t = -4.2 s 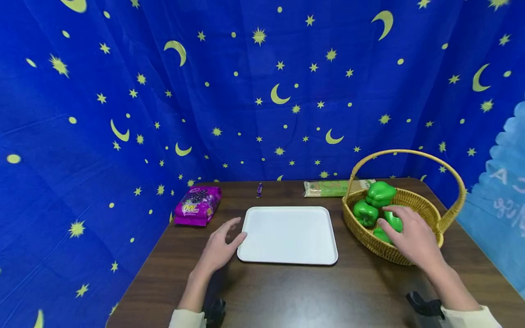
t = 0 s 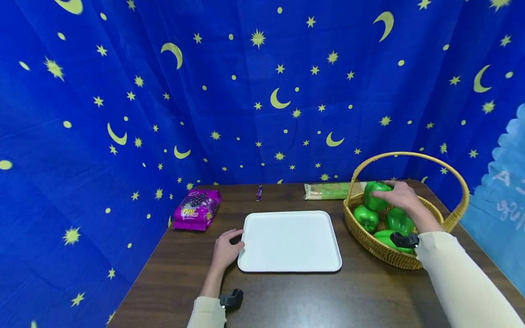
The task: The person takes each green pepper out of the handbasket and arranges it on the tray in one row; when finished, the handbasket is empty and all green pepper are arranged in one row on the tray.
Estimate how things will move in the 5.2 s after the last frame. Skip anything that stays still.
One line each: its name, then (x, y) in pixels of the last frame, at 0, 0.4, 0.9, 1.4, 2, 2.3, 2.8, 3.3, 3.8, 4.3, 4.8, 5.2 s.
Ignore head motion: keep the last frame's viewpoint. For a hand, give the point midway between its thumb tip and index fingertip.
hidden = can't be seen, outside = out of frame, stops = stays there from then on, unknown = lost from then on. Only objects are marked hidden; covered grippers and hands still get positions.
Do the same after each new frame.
green bell pepper: (377, 196) (377, 196) (378, 196) (378, 196) (379, 196) (375, 191) (362, 196) (344, 199) (318, 205) (292, 209) (280, 210) (271, 212)
white rectangular tray: (290, 241) (291, 243) (291, 247) stops
right hand: (377, 187) (377, 186) (379, 186) (379, 188) (379, 189) (374, 184) (361, 190) (342, 194) (315, 200) (290, 205) (280, 207) (270, 209)

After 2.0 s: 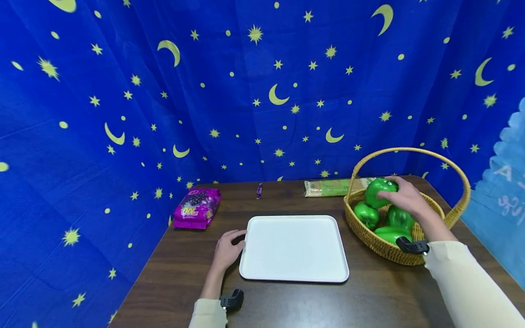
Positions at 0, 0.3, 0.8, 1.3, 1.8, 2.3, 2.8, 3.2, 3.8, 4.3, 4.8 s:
green bell pepper: (379, 192) (375, 187) (362, 193) (344, 196) (318, 202) (292, 206) (280, 208) (271, 210) (262, 217) (258, 217) (257, 216)
right hand: (379, 185) (375, 181) (362, 187) (342, 191) (315, 198) (290, 203) (280, 205) (270, 206) (263, 212) (257, 215) (257, 215)

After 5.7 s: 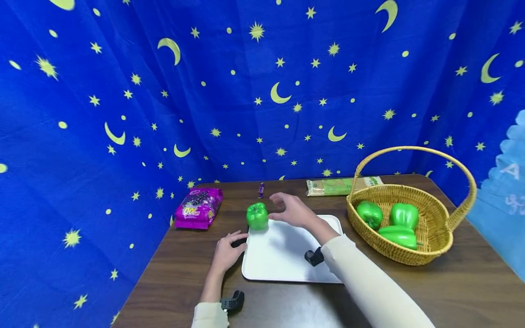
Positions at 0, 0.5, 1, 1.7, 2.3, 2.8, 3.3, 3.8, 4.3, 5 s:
right hand: (267, 208) (297, 206) (329, 201) (365, 202) (371, 216) (367, 212) (363, 206) (372, 205) (368, 206) (363, 206)

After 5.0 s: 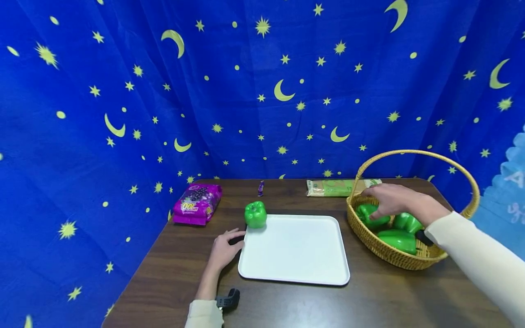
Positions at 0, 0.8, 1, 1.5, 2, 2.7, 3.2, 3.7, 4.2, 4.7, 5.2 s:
green bell pepper: (372, 215) (368, 217) (368, 215) (370, 205) (371, 200) (341, 200) (321, 207) (305, 213) (294, 213) (284, 211) (280, 212)
right hand: (363, 208) (365, 219) (365, 217) (364, 204) (362, 196) (335, 198) (315, 205) (299, 211) (289, 212) (280, 209) (276, 210)

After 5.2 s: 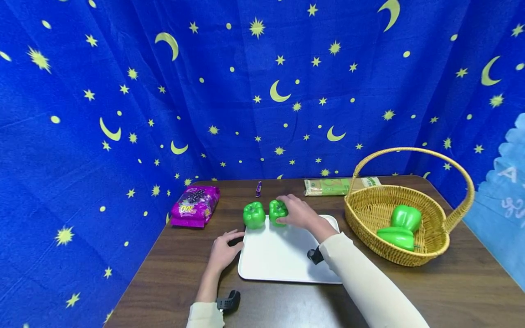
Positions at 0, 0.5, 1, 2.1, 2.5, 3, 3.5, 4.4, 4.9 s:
right hand: (274, 211) (271, 210) (273, 208) (312, 212) (330, 213) (361, 201) (396, 191) (402, 207) unknown

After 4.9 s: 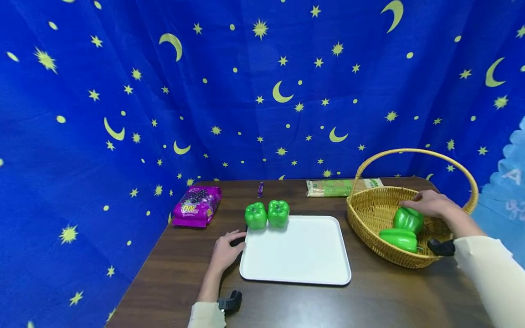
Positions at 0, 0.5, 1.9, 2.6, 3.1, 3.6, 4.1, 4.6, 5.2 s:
green bell pepper: (409, 220) (408, 220) (405, 208) (393, 199) (382, 202) (363, 205) (344, 208) (327, 211) (311, 214)

